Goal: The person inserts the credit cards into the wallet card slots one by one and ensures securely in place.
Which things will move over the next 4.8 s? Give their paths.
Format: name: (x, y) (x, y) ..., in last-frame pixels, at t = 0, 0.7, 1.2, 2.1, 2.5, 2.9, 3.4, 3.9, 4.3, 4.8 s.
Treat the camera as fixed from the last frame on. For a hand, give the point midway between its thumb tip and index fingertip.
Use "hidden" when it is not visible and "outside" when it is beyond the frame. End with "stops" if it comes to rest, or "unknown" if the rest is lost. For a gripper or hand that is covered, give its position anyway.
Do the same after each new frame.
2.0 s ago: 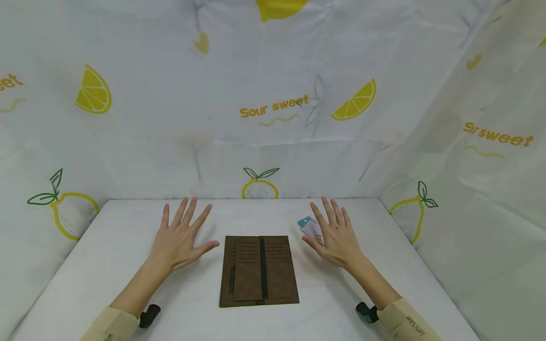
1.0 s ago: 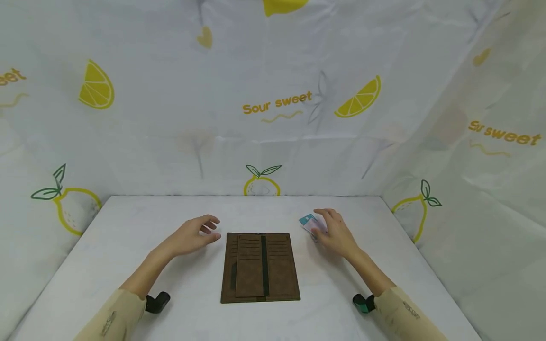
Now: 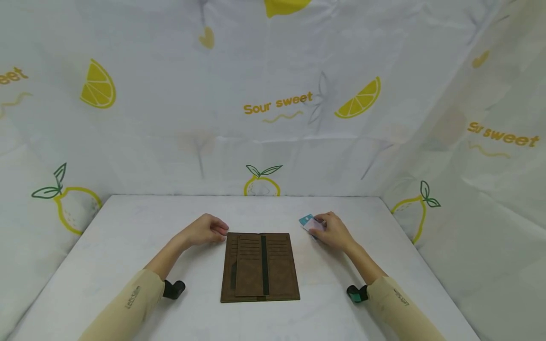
pink floral credit card: (316, 228) (318, 231) (313, 231) (293, 232) (288, 234) (287, 235) (282, 239) (281, 244) (280, 246) (280, 249)
right hand: (319, 226) (321, 224) (319, 219) (300, 218) (298, 221) (298, 222) (294, 227) (292, 232) (292, 236) (293, 240)

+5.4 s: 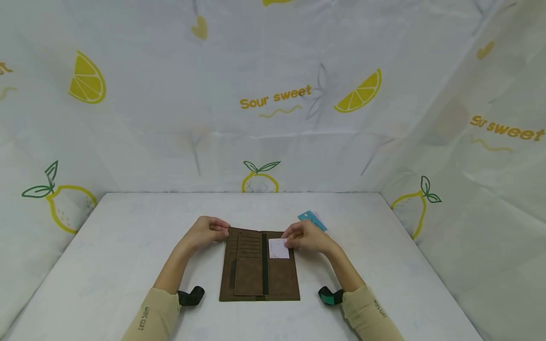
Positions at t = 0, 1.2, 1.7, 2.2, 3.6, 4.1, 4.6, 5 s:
blue credit card: (313, 220) (313, 220) (313, 220) (306, 218) (313, 230) (313, 230) (301, 229) (288, 225)
right hand: (291, 243) (291, 256) (291, 253) (311, 223) (320, 226) (319, 220) (310, 218) (299, 215)

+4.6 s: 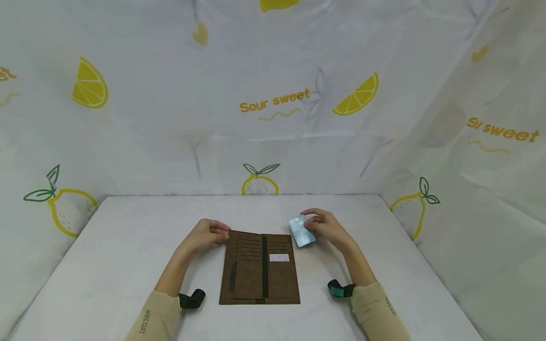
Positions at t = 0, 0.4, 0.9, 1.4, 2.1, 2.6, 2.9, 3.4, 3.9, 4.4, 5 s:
blue credit card: (301, 231) (288, 227) (272, 227) (259, 235) (251, 242) (250, 245) (249, 246) (249, 249) (250, 252) stops
right hand: (310, 220) (299, 217) (285, 218) (273, 226) (265, 233) (264, 238) (262, 240) (263, 246) (263, 251) (263, 255) (263, 257)

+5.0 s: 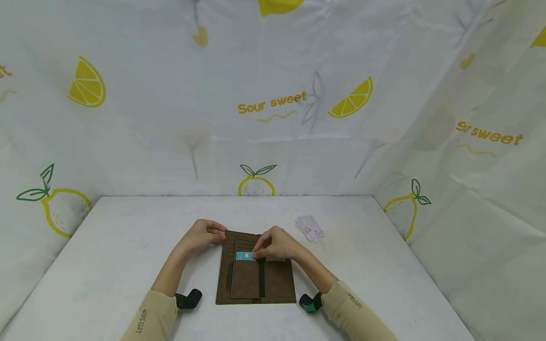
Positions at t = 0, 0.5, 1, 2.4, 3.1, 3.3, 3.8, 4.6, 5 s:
pink floral credit card: (312, 230) (312, 230) (312, 230) (311, 228) (311, 228) (311, 228) (310, 227) (292, 229) (284, 233)
right hand: (259, 257) (260, 253) (275, 235) (316, 221) (318, 222) (318, 221) (319, 217) (303, 218) (295, 221)

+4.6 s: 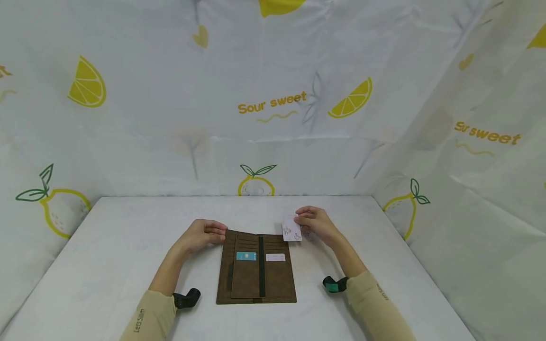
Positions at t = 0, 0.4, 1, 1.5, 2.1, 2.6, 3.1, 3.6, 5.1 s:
pink floral credit card: (292, 229) (284, 232) (278, 236) (275, 238) (275, 240) (275, 241) (274, 244) (275, 247) (275, 251)
right hand: (302, 218) (295, 221) (290, 225) (288, 228) (287, 230) (287, 234) (286, 240) (286, 245) (288, 237)

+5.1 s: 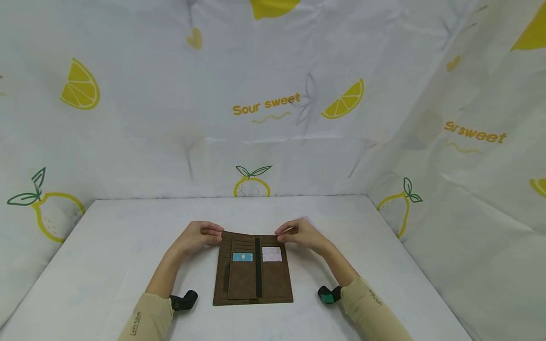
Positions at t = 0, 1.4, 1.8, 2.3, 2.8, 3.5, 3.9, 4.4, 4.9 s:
pink floral credit card: hidden (302, 224) (302, 225) (303, 226) (306, 225) (293, 221) (273, 225) (257, 230) (245, 237)
right hand: (284, 237) (309, 225) (308, 226) (310, 229) (314, 222) (300, 213) (282, 216) (267, 223) (254, 230)

